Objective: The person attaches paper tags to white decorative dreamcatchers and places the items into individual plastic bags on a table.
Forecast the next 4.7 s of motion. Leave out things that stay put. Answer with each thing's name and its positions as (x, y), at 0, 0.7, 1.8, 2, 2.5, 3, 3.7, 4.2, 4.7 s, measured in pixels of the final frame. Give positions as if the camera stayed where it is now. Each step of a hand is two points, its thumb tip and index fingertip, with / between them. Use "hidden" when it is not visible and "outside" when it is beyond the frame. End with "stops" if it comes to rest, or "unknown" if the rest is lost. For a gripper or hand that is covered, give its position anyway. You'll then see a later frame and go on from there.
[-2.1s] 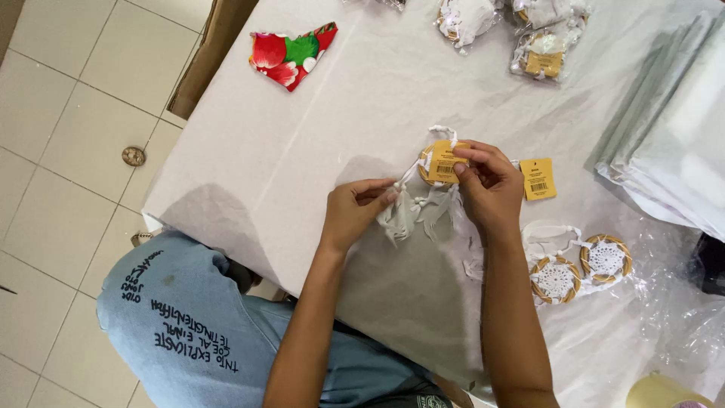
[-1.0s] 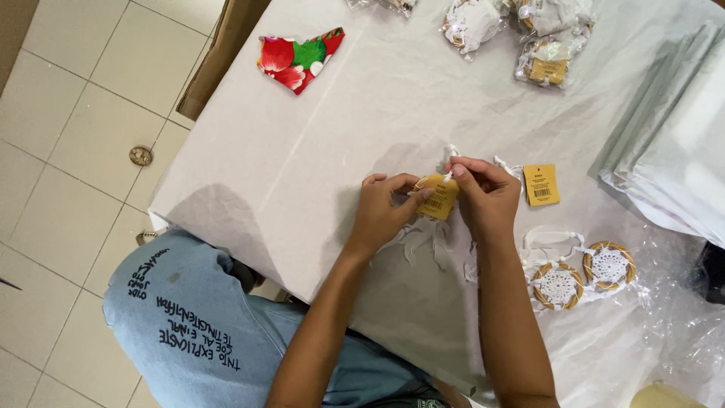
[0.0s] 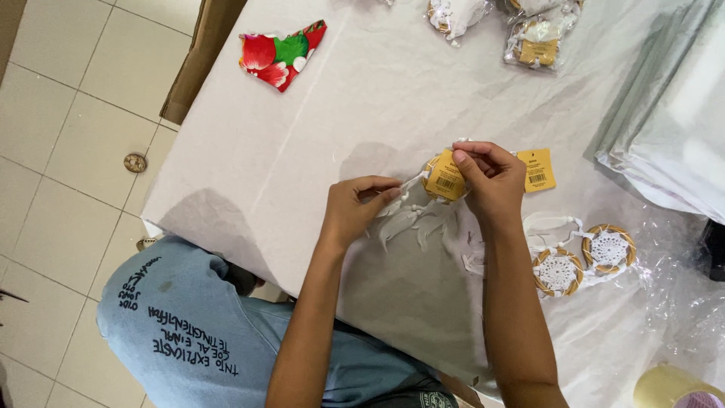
white dreamcatcher with yellow tag: (444, 176) (445, 175) (441, 164) (441, 162) stops
left hand: (405, 192)/(402, 182) (365, 201)/(366, 180) (407, 216)/(394, 211) (404, 218)/(391, 218) (399, 206)/(403, 194) (408, 228)/(423, 217) (460, 246)/(475, 218) (460, 288)/(464, 244) (431, 248)/(435, 223)
right hand: (454, 152)/(459, 145) (454, 151)/(459, 144) (460, 147)/(459, 134) (460, 144)/(460, 133) stops

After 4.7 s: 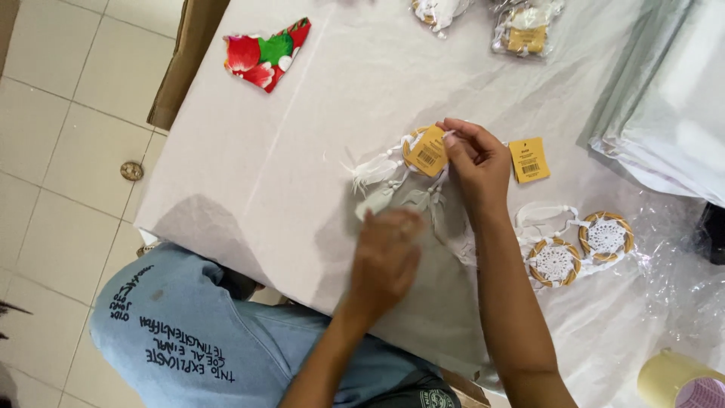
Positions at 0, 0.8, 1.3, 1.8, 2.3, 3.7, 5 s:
white dreamcatcher with yellow tag: (426, 151) (429, 174) (430, 177) (424, 162) (400, 144) (388, 175) (390, 177)
left hand: (421, 244)/(423, 219) (427, 181)/(421, 172) (426, 186)/(422, 174) (424, 170)/(418, 158) (384, 170)/(380, 147) (351, 149)/(375, 152) (354, 152)/(375, 155)
right hand: (447, 138)/(447, 121) (441, 141)/(443, 127) (442, 140)/(445, 128) (435, 151)/(450, 114) (397, 189)/(411, 146) (441, 145)/(440, 146) (407, 175)/(412, 152)

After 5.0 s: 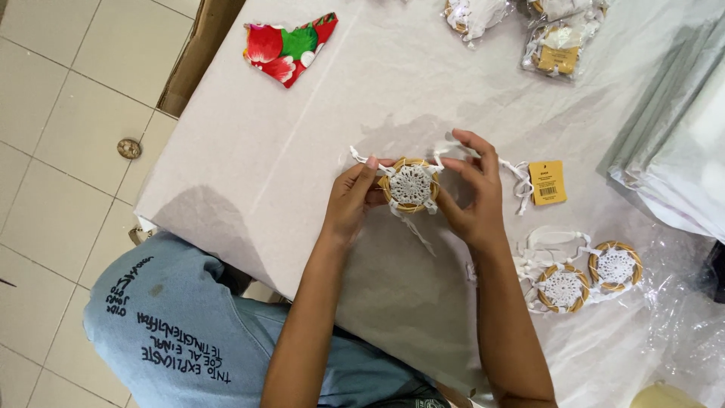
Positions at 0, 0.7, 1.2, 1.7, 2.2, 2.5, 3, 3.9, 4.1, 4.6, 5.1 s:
white dreamcatcher with yellow tag: (410, 185) (411, 183) (415, 175) (411, 168) (409, 161) (405, 159) (404, 156) (396, 149) (394, 149) (390, 157) (389, 155)
left hand: (375, 156)/(395, 160) (377, 154)/(397, 161) (378, 151)/(396, 157) (371, 150)/(391, 152) (363, 151)/(384, 151) (357, 150)/(379, 149) (359, 150)/(380, 150) (350, 147)/(368, 147) (347, 149)/(366, 146) (359, 153)/(361, 161) (357, 158)/(357, 154)
right hand: (429, 186)/(436, 163) (461, 160)/(469, 159) (502, 148)/(511, 147) (431, 188)/(439, 184) (454, 180)/(456, 173) (470, 167)/(476, 159) (488, 166)/(486, 161) (437, 201)/(419, 197) (455, 212)/(452, 230) (489, 177)/(478, 190) (605, 175)/outside

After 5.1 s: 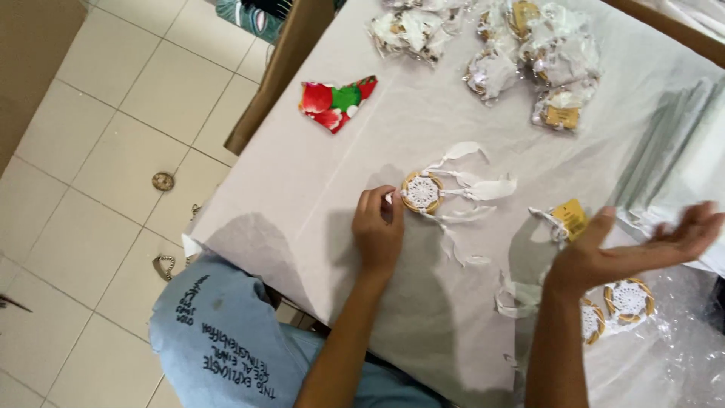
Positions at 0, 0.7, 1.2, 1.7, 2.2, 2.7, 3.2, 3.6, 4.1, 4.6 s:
white dreamcatcher with yellow tag: (421, 192) (410, 199) (412, 206) (420, 199) (417, 206) (432, 192) (455, 187) (434, 207) (400, 211) (358, 186)
red and green floral cloth: (335, 102) (351, 109) (415, 177) (410, 182) (337, 85) (322, 84) stops
left hand: (394, 193)/(393, 190) (381, 195)/(380, 192) (400, 196)/(394, 196) (396, 196)/(394, 197) (397, 197)/(395, 198) (406, 187)/(400, 167) (441, 209)/(430, 204) (405, 215)/(375, 188) (393, 239)/(391, 232) (326, 236)/(321, 231)
right hand: (612, 211)/(714, 231) (352, 123)/(352, 110) (415, 196)/(417, 190) (406, 208)/(411, 191) (394, 142)/(390, 94) (432, 176)/(422, 167) (460, 178)/(458, 170) (438, 204)/(443, 182) (415, 186)/(411, 182) (382, 152)/(386, 154)

